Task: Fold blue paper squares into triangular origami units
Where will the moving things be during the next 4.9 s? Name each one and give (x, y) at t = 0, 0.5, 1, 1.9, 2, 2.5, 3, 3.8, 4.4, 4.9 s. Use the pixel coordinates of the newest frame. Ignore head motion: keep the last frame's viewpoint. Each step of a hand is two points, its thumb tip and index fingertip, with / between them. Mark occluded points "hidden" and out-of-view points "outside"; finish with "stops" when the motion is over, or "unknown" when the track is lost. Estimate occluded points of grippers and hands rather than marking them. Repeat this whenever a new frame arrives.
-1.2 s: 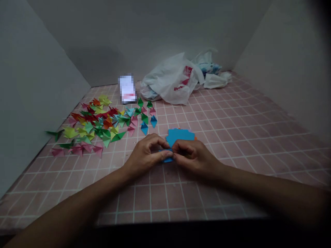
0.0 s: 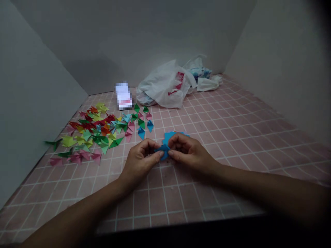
blue origami paper piece: (164, 151) (164, 151) (163, 149) (166, 152) (166, 152) (166, 158) (168, 161) (171, 155) (166, 148) (168, 151)
left hand: (164, 153)/(160, 151) (162, 152)/(160, 149) (160, 149)/(159, 147) (165, 152)/(163, 153) (165, 152)/(163, 151) (165, 153)/(164, 154) (166, 155)/(166, 158) (169, 157)/(166, 158) (167, 152)/(162, 154) (167, 153)/(162, 160)
right hand: (166, 154)/(170, 149) (169, 152)/(169, 151) (169, 153)/(167, 153) (165, 153)/(171, 155) (165, 152)/(171, 156) (167, 152)/(174, 160) (167, 152)/(175, 162) (172, 146)/(178, 158) (166, 152)/(173, 160) (171, 144)/(176, 155)

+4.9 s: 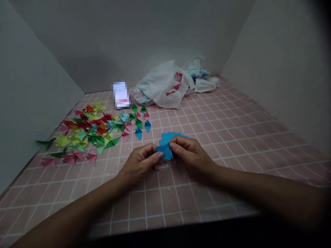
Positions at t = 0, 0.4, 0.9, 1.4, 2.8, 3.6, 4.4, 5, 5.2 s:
blue origami paper piece: (165, 152) (163, 153) (164, 150) (162, 149) (150, 138) (156, 143) (156, 142) (154, 140) (154, 144)
left hand: (164, 153)/(159, 161) (163, 150)/(159, 157) (163, 149)/(158, 156) (160, 146)/(155, 156) (146, 138)/(144, 139) (151, 140)/(144, 140) (154, 142)/(151, 145) (153, 143)/(150, 143) (154, 146)/(148, 146)
right hand: (168, 145)/(173, 155) (166, 148)/(171, 159) (167, 144)/(172, 157) (165, 150)/(168, 154) (157, 136)/(161, 140) (159, 139)/(166, 144) (158, 137)/(159, 142) (156, 144)/(159, 144) (157, 146)/(161, 145)

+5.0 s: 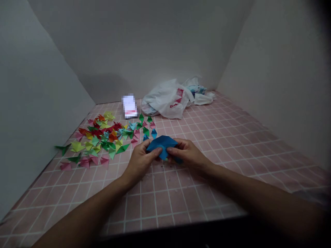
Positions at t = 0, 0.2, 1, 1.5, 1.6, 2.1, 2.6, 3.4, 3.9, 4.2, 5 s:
blue origami paper piece: (163, 145) (163, 149) (166, 148) (164, 150) (164, 150) (166, 156) (166, 160) (164, 158) (160, 158) stops
left hand: (163, 148)/(159, 148) (163, 151)/(158, 150) (154, 147)/(155, 146) (162, 145)/(159, 151) (161, 145)/(158, 152) (164, 150)/(160, 157) (166, 152)/(162, 157) (163, 153)/(160, 157) (163, 149)/(160, 154) stops
right hand: (165, 149)/(167, 149) (165, 150)/(169, 150) (175, 149)/(174, 149) (175, 153)/(172, 156) (174, 153)/(172, 156) (167, 149)/(169, 153) (166, 148)/(174, 157) (166, 153)/(169, 153) (170, 153)/(166, 153) (170, 154)/(165, 157) (165, 150)/(170, 157)

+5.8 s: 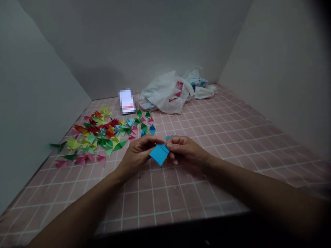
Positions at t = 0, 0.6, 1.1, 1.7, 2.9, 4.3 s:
blue origami paper piece: (160, 154) (166, 148) (166, 155) (165, 154) (164, 154) (162, 152)
left hand: (163, 148)/(161, 145) (163, 151)/(159, 154) (162, 150)/(161, 153) (163, 146)/(160, 153) (165, 146)/(163, 149) (162, 147)/(159, 144)
right hand: (165, 145)/(171, 152) (165, 148)/(164, 146) (166, 150)/(164, 151) (166, 147)/(165, 147) (169, 147)/(168, 152) (169, 150)/(165, 152)

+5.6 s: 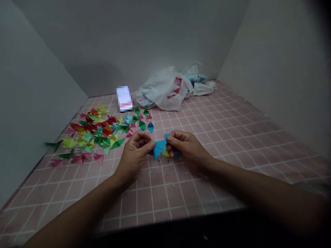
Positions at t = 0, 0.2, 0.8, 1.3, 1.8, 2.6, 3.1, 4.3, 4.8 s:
blue origami paper piece: (159, 148) (157, 145) (160, 145) (159, 142) (160, 143) (164, 143) (161, 151) (159, 149) (159, 145)
left hand: (158, 142)/(148, 141) (156, 140)/(146, 138) (159, 142)/(151, 138) (157, 142)/(152, 137) (158, 142)/(151, 138) (165, 146)/(161, 152) (161, 144)/(157, 154) (158, 140)/(156, 153) (161, 141)/(158, 149)
right hand: (164, 138)/(170, 147) (161, 143)/(165, 149) (158, 149)/(164, 151) (159, 148)/(164, 150) (160, 145)/(163, 151) (161, 146)/(165, 148) (157, 151)/(162, 153) (154, 157)/(162, 156) (157, 153)/(163, 153)

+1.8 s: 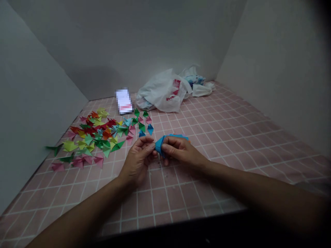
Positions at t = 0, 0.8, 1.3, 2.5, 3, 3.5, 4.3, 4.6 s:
blue origami paper piece: (160, 145) (164, 145) (160, 153) (158, 151) (158, 147) stops
left hand: (157, 145)/(151, 140) (164, 148)/(161, 154) (160, 146)/(157, 156) (158, 142)/(156, 155) (160, 143)/(157, 151) (160, 144)/(158, 150) (162, 145)/(159, 153) (162, 144)/(158, 154)
right hand: (159, 147)/(163, 153) (160, 148)/(165, 150) (157, 153)/(162, 155) (154, 160)/(162, 158) (156, 156)/(163, 155) (159, 156)/(162, 155) (160, 148)/(162, 154) (160, 148)/(162, 155)

